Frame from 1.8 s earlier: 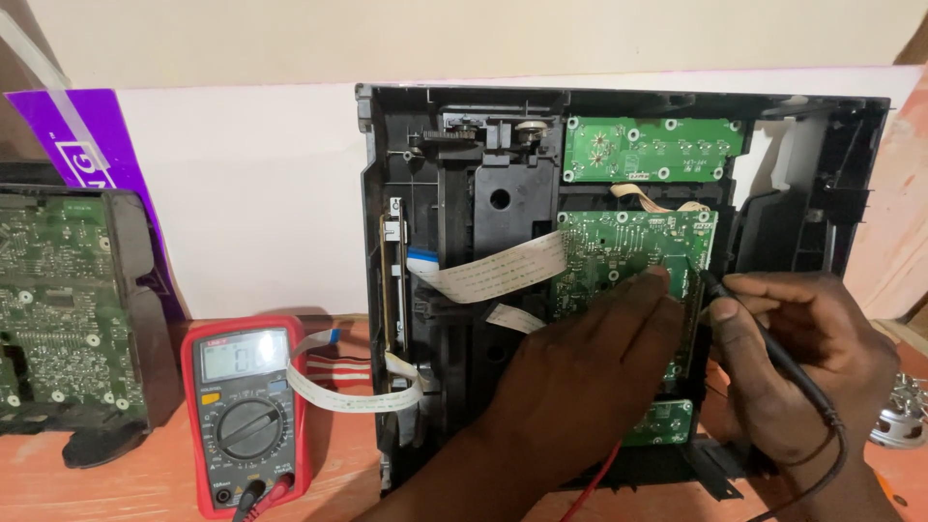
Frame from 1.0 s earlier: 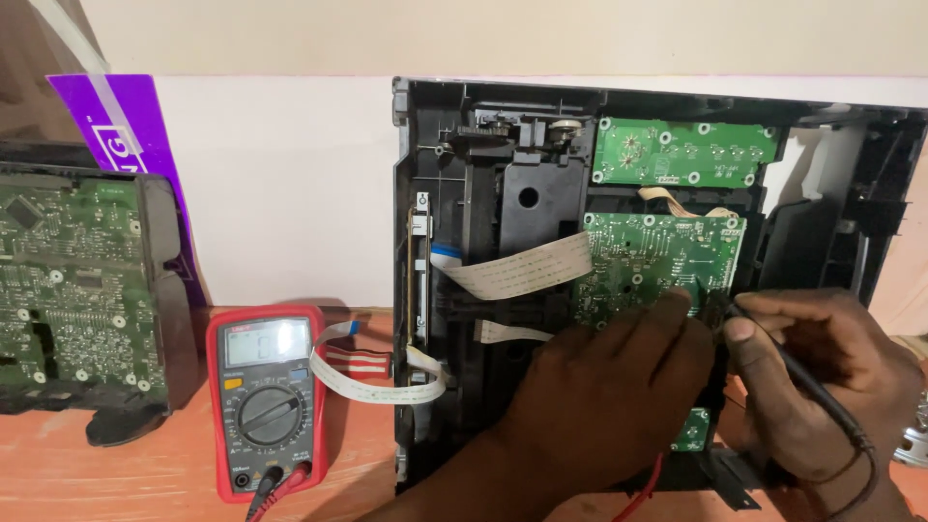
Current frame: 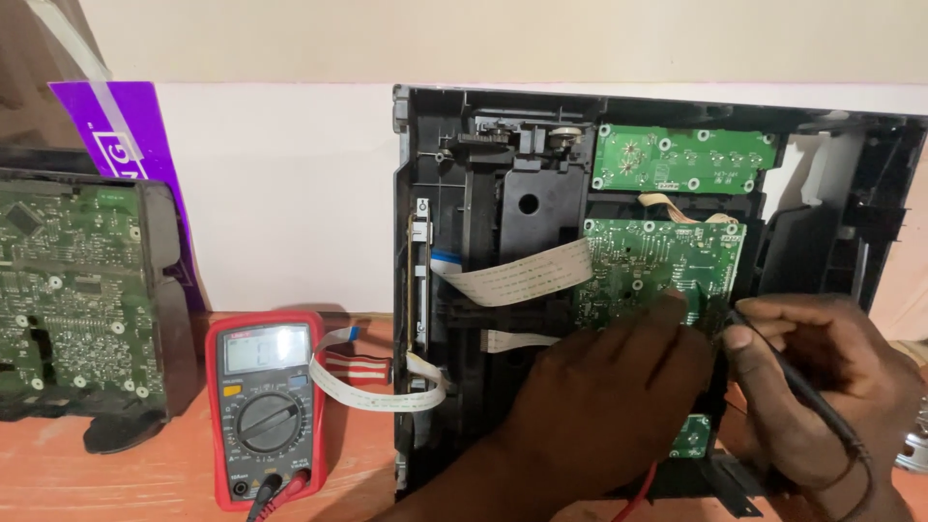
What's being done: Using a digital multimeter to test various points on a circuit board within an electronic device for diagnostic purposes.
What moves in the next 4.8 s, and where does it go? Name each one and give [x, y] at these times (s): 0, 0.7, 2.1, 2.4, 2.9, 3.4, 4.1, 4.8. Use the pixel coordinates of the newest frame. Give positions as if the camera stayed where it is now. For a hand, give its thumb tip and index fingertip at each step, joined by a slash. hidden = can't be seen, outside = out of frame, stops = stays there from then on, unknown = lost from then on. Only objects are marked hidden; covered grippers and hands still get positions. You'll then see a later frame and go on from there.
left hand: [686, 343]/[681, 358] [678, 353]/[685, 353] [686, 360]/[685, 355] [678, 358]/[678, 363] [669, 363]/[681, 357] [671, 357]/[677, 363] [667, 370]/[673, 368] [662, 372]/[676, 366]

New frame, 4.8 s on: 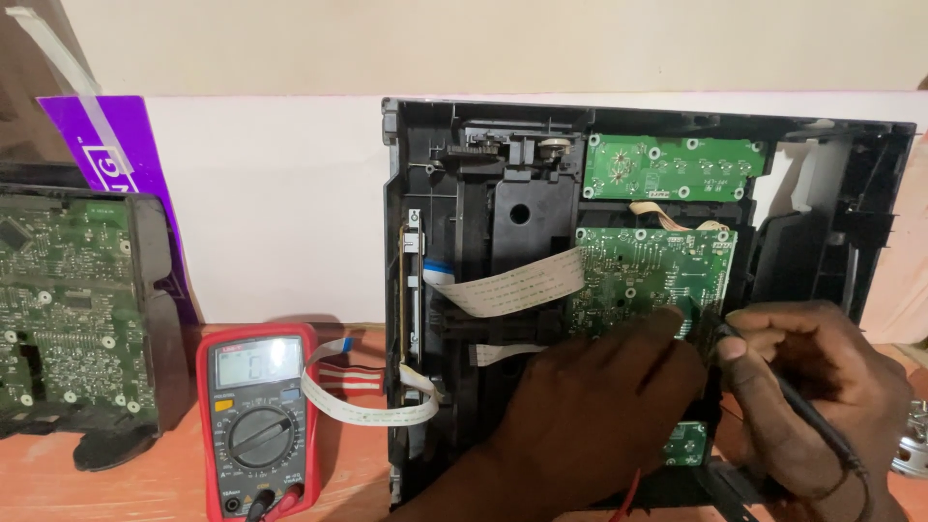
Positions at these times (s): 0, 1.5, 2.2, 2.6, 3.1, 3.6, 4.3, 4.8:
black multimeter probe: [777, 377] [780, 377] [762, 378] stops
left hand: [662, 379]/[675, 374] [650, 440]/[672, 400] [662, 393]/[668, 385] [640, 431]/[673, 383] [657, 387]/[669, 379] [633, 437]/[668, 385] [640, 438]/[673, 377] [637, 421]/[669, 382]
right hand: [729, 336]/[744, 320] [733, 336]/[743, 323] [716, 343]/[729, 327] stops

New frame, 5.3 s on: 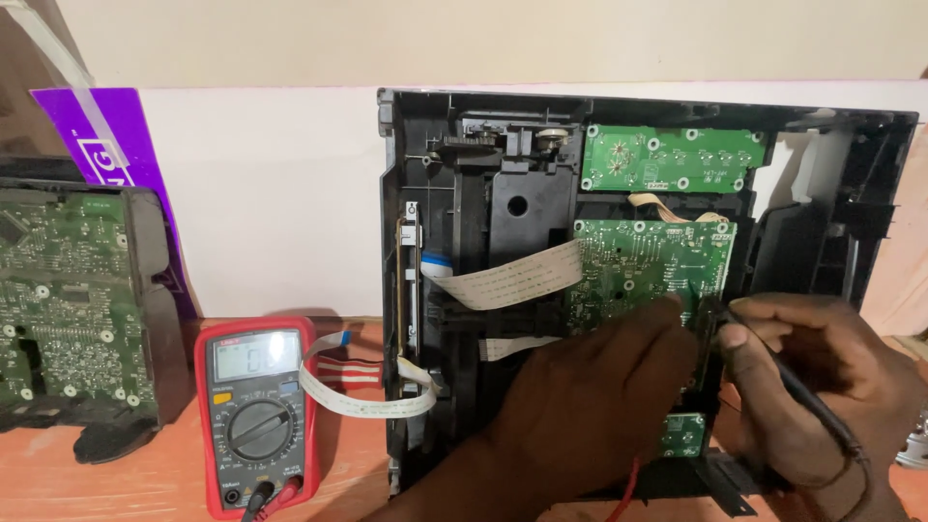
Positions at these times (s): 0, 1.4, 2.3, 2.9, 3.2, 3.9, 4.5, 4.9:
left hand: [658, 374]/[678, 354] [662, 357]/[671, 357] [672, 352]/[677, 357] [672, 350]/[674, 360] [669, 352]/[673, 364] [681, 356]/[677, 354] [671, 351]/[669, 358] [670, 358]/[668, 353]

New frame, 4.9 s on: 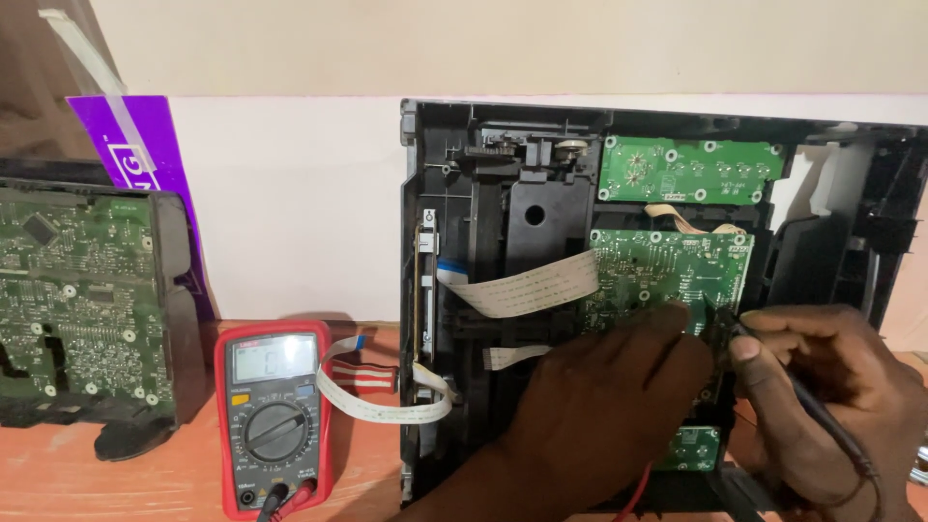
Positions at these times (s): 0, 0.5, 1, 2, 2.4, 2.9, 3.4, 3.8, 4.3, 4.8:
black multimeter probe: [789, 377] [793, 379] [790, 379] [785, 381] [790, 381] [788, 380] [793, 383] [789, 382] [817, 392] [846, 380]
red multimeter probe with lead: [645, 479] [646, 478] [645, 477] [643, 474] [643, 475] [642, 476] [643, 478] [644, 478] [654, 495] [664, 514]
left hand: [688, 369]/[685, 364] [682, 371]/[687, 367] [690, 365]/[687, 367] [675, 372]/[686, 370] [677, 364]/[691, 358] [682, 368]/[688, 361] [667, 384]/[685, 370] [679, 386]/[693, 365] [767, 520]/[736, 411] [708, 428]/[720, 392]
right hand: [739, 334]/[756, 322] [740, 336]/[756, 324] [738, 337]/[752, 324] [735, 341]/[746, 325] [740, 338]/[756, 322] [738, 338]/[756, 316] [741, 340]/[753, 326] [739, 342]/[750, 325] [766, 338]/[779, 332] [803, 329]/[816, 318]

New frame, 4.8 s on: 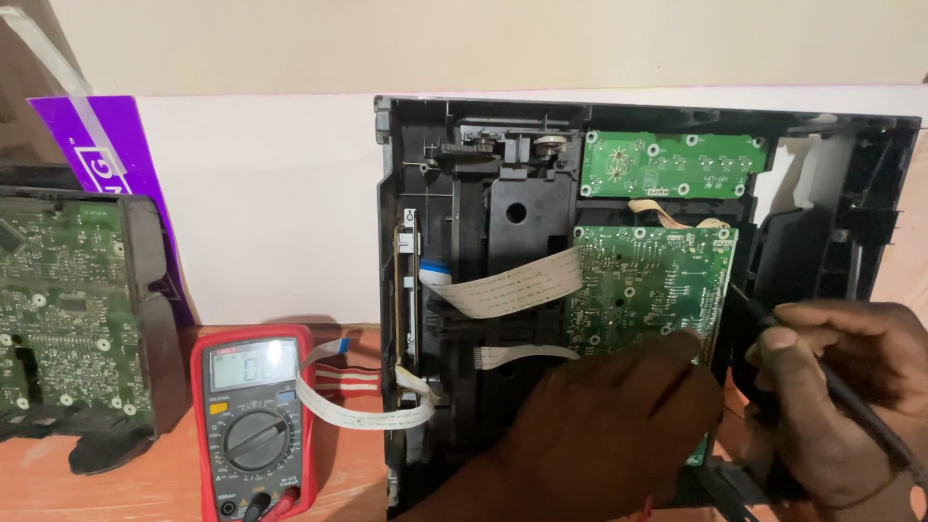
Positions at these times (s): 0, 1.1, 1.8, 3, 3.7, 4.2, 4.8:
black multimeter probe: [824, 371] [778, 391] [775, 388] [784, 394] stops
red multimeter probe with lead: [647, 507] [641, 483] [637, 471] [642, 471] [639, 472] stops
left hand: [689, 421]/[700, 386] [678, 394]/[694, 361] [647, 402]/[681, 370] [662, 385]/[688, 371] [639, 428]/[684, 364] [669, 389]/[686, 372] [662, 394]/[692, 359]
right hand: [782, 321]/[794, 310] [742, 353]/[748, 328] [738, 351]/[749, 328] [746, 355]/[751, 333] [740, 349]/[747, 327] [750, 353]/[752, 333] [744, 356]/[748, 335]

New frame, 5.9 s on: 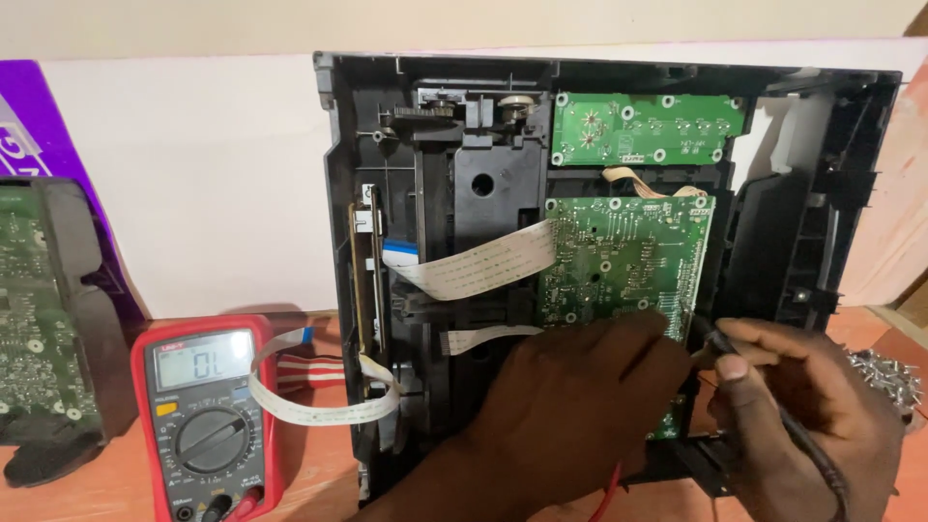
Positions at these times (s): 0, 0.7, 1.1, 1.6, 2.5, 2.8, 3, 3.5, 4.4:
left hand: [628, 407]/[660, 376] [644, 383]/[654, 378] [634, 421]/[663, 372] [618, 422]/[652, 382] [657, 386]/[654, 379] [641, 406]/[658, 378] [651, 383]/[657, 377] [646, 383]/[653, 384] [659, 399]/[651, 385]

